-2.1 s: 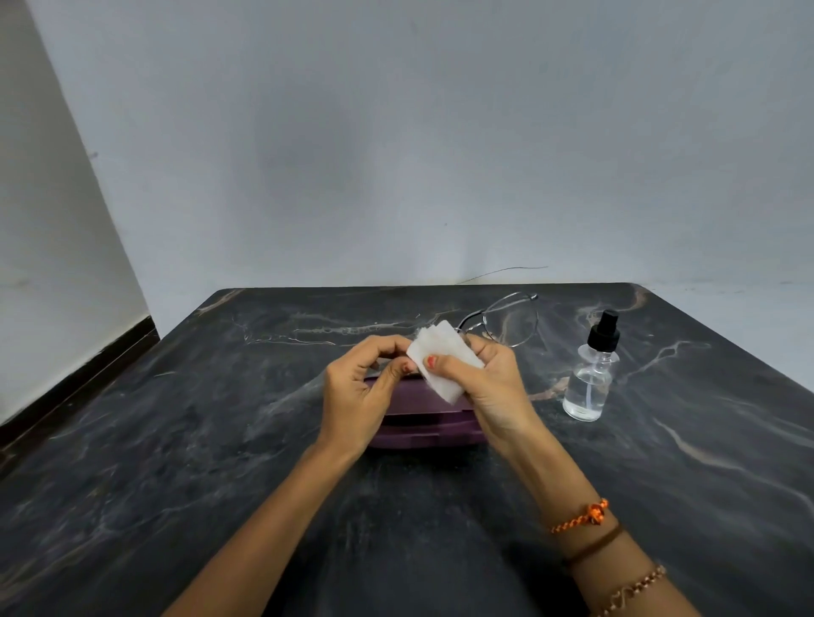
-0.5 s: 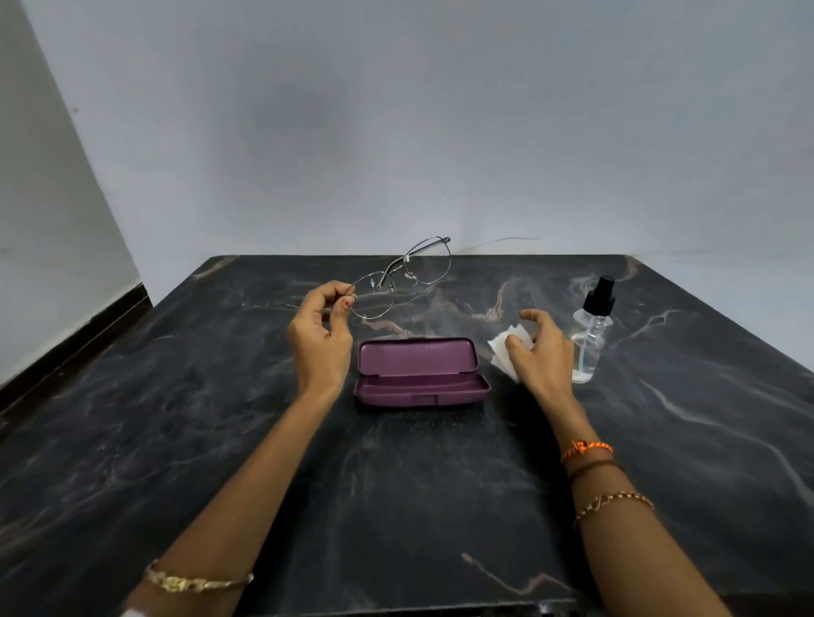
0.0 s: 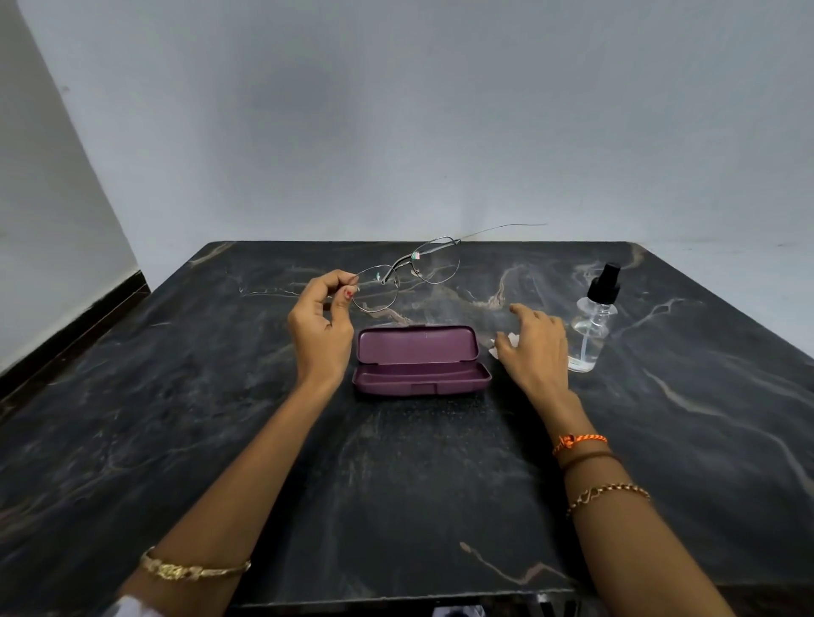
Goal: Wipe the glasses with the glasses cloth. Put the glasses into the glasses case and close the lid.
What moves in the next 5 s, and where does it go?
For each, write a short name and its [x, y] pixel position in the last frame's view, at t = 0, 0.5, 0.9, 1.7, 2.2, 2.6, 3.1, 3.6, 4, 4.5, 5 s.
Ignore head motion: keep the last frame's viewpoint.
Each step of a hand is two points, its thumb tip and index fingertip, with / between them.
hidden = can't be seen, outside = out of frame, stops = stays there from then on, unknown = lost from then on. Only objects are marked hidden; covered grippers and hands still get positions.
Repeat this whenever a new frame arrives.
thin metal-framed glasses: [403, 268] [435, 288] [441, 293] [433, 294] [433, 293] [430, 296] [299, 324] [252, 388] [248, 399] stops
left hand: [345, 286]/[352, 271] [370, 296]/[378, 283] [375, 299]/[383, 286] [367, 293]/[377, 274] [369, 291]/[378, 273] [368, 289]/[375, 273] [236, 315]/[241, 300] [210, 374]/[212, 361] [205, 387]/[205, 372] [209, 389]/[209, 372] [217, 321]/[219, 308]
right hand: [502, 332]/[515, 303] [504, 279]/[500, 264] [504, 277]/[500, 264] [497, 278]/[483, 274] [497, 277]/[484, 273] [491, 283]/[479, 279] [369, 310]/[362, 313] [315, 385]/[305, 385] [315, 388]/[306, 380] [309, 383]/[309, 372] [350, 317]/[347, 308]

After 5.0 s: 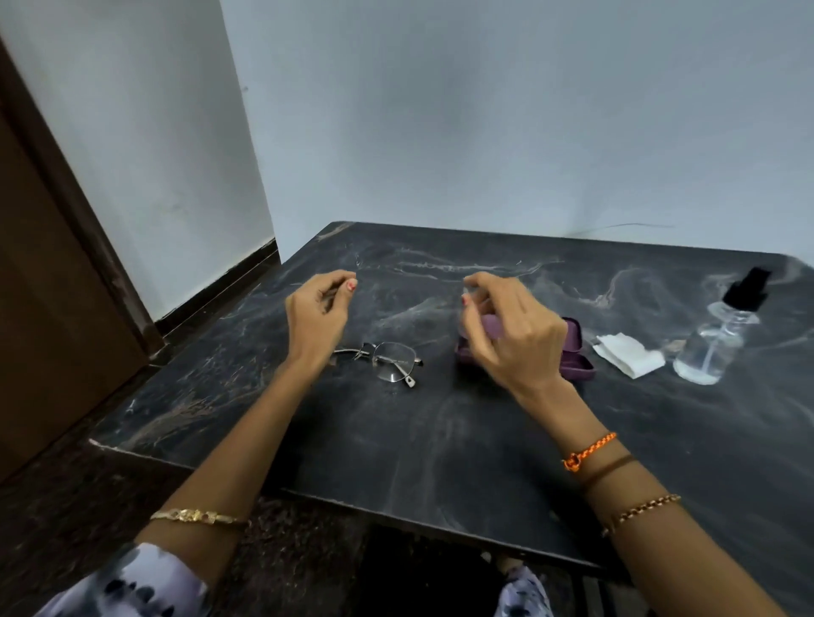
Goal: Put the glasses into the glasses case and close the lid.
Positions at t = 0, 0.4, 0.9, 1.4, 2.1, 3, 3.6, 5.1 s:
white glasses cloth: [628, 355] [628, 355] [615, 345] [610, 344] [595, 302] [541, 298] [531, 321] [514, 365]
left hand: [349, 282]/[351, 272] [478, 273]/[478, 264] [487, 294]/[476, 289] [488, 305]/[474, 291] [507, 284]/[508, 277] [512, 286]/[519, 285] [491, 297]/[484, 291] [472, 360]/[480, 349]
right hand: [470, 287]/[465, 280] [618, 293]/[613, 290] [605, 344]/[629, 344] [626, 349]/[634, 360] [602, 303]/[601, 305] [587, 283]/[571, 279] [572, 308]/[572, 309] [552, 370]/[584, 361]

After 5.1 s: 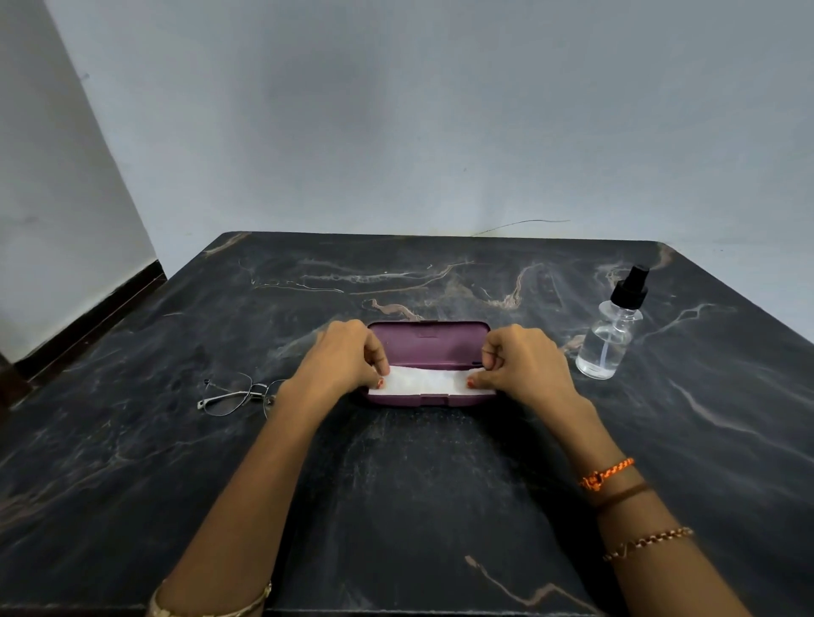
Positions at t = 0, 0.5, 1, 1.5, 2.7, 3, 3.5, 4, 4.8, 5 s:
thin metal-framed glasses: [256, 393] [256, 393] [256, 393] [256, 393] [256, 393] [256, 393] [252, 401] [261, 388] [439, 349] [436, 352]
left hand: [382, 384]/[389, 371] [384, 374]/[378, 362] [393, 365]/[371, 343] [388, 372]/[375, 347] [271, 312]/[279, 299] [173, 380]/[191, 368] [196, 390]/[211, 380] [195, 382]/[210, 378] [377, 350]/[380, 340] [375, 349]/[378, 340]
right hand: [465, 384]/[494, 373] [471, 390]/[490, 377] [472, 389]/[488, 378] [475, 390]/[488, 380] [379, 378]/[374, 351] [337, 413]/[340, 396] [328, 407]/[334, 399] [334, 390]/[340, 392] [494, 345]/[496, 342] [491, 350]/[493, 346]

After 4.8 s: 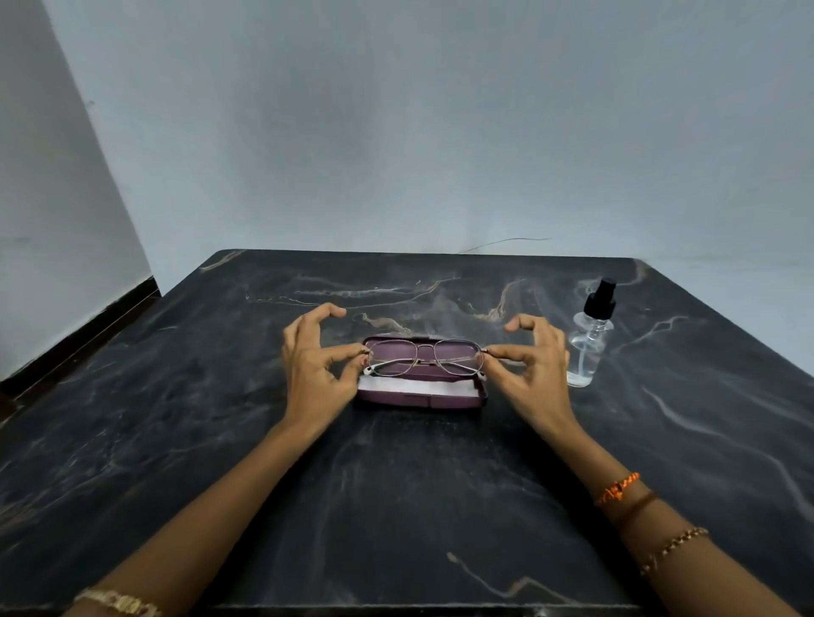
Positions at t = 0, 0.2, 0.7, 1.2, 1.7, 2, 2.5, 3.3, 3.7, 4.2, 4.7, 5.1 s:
thin metal-framed glasses: [425, 357] [422, 361] [421, 371] [420, 382] [418, 384] [420, 388] [421, 390] [421, 390] hidden hidden hidden hidden
left hand: [366, 361]/[370, 351] [364, 359]/[367, 350] [365, 363]/[365, 353] [362, 369]/[365, 359] [388, 399]/[368, 348] [392, 402]/[371, 352] [394, 405]/[363, 339] [395, 402]/[353, 321] [396, 406]/[366, 329] [394, 414]/[401, 361] [389, 408]/[401, 362] [387, 410]/[397, 367]
right hand: [477, 354]/[479, 352] [474, 360]/[476, 356] [472, 373]/[473, 370] [468, 384]/[468, 380] [467, 384]/[467, 380] [478, 384]/[467, 387] [476, 357]/[487, 328] [447, 425]/[451, 347] [445, 420]/[430, 371] [438, 416]/[423, 362] stops

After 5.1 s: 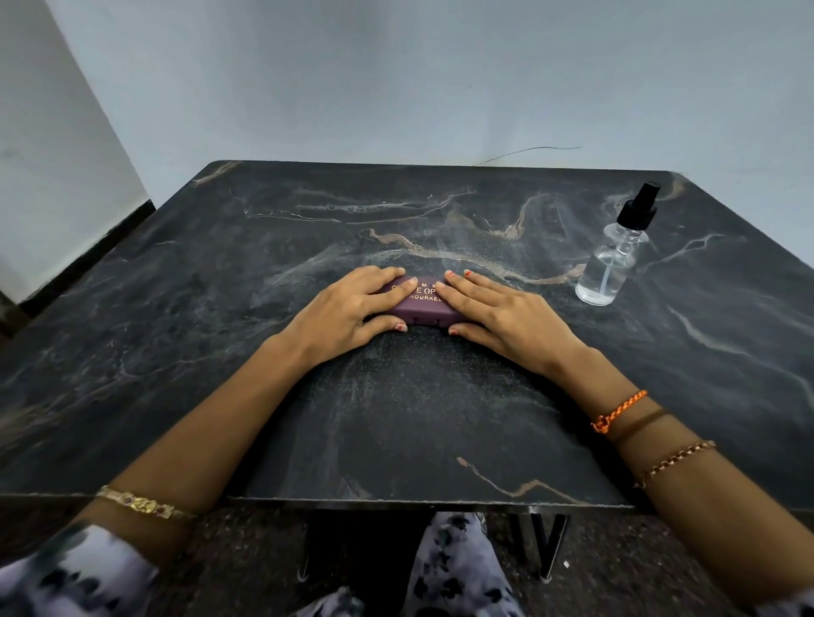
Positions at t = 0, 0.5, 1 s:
left hand: [397, 326]/[407, 283] [414, 324]/[399, 251] [416, 321]/[385, 247]
right hand: [448, 326]/[433, 278] [435, 335]/[450, 246] [437, 337]/[466, 243]

